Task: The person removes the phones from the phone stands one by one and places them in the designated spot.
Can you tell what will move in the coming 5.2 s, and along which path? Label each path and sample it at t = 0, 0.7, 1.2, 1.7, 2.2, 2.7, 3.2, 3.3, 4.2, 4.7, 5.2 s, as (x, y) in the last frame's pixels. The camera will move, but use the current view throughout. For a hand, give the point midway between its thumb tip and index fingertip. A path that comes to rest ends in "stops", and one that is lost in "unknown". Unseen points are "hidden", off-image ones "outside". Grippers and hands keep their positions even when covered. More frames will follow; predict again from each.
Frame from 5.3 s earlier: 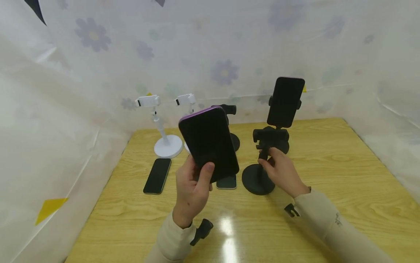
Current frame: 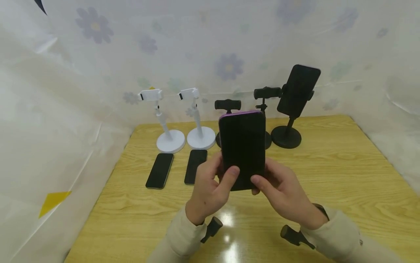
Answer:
black phone with purple edge: hidden (252, 162) (260, 168) (267, 171) (266, 169) (263, 168) stops

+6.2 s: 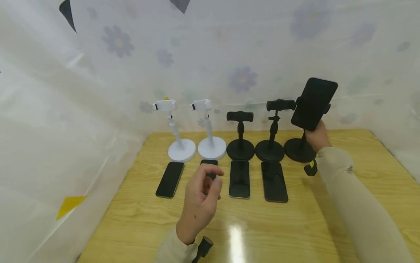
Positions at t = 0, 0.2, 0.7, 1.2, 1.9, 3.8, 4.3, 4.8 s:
black phone with magenta edge: (314, 104) (314, 103) (316, 104) (317, 105) (330, 104) (257, 192) (251, 197) (254, 202)
black phone stand with round base: (304, 135) (304, 133) (301, 134) (301, 136) (314, 138) (253, 230) (248, 231) (252, 237)
left hand: (224, 177) (234, 181) (242, 184) (239, 186) (228, 192) (230, 193) (235, 190) (237, 190)
right hand: (307, 122) (306, 122) (310, 119) (310, 120) (340, 115) (253, 200) (243, 206) (255, 200)

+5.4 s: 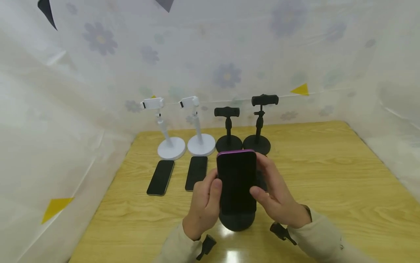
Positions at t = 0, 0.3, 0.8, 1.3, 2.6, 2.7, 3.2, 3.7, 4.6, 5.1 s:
left hand: (227, 176) (227, 175) (228, 170) (224, 167) (226, 166) (225, 166) (226, 167) (227, 165) (226, 164) (227, 167)
right hand: (251, 167) (243, 165) (241, 162) (240, 161) (238, 165) (239, 165) (241, 165) (241, 165) (243, 167) (245, 167)

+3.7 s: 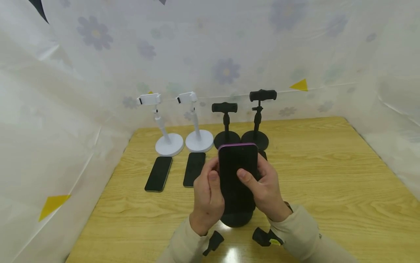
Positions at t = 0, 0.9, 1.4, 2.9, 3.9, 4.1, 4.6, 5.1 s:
black phone with magenta edge: (238, 178) (240, 179) (240, 180) (237, 183) (213, 181) (204, 181) (196, 179) (198, 180)
black phone stand with round base: (236, 215) (235, 217) (236, 217) (237, 219) (237, 195) stops
left hand: (224, 162) (223, 160) (223, 164) (235, 194) (214, 192) (203, 190) (197, 189) (197, 188)
right hand: (238, 162) (240, 163) (242, 164) (237, 168) (245, 168) (248, 168) (236, 181) (232, 191)

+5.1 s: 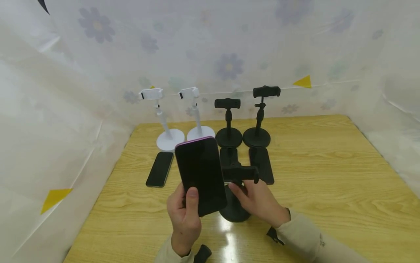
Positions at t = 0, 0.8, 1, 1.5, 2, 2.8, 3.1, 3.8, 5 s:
black phone with magenta edge: (201, 176) (202, 176) (203, 177) (205, 178) (207, 179) (206, 180) (207, 186) (211, 186) (233, 176)
black phone stand with round base: (237, 190) (252, 182) (268, 165) (299, 131) (298, 122) (294, 117) stops
left hand: (200, 184) (201, 183) (202, 183) (202, 184) (205, 185) (203, 185) (203, 189) (208, 189) (230, 186)
right hand: (234, 188) (250, 182) (266, 166) (296, 132) (299, 119) (298, 114) (298, 114) (297, 113) (271, 164)

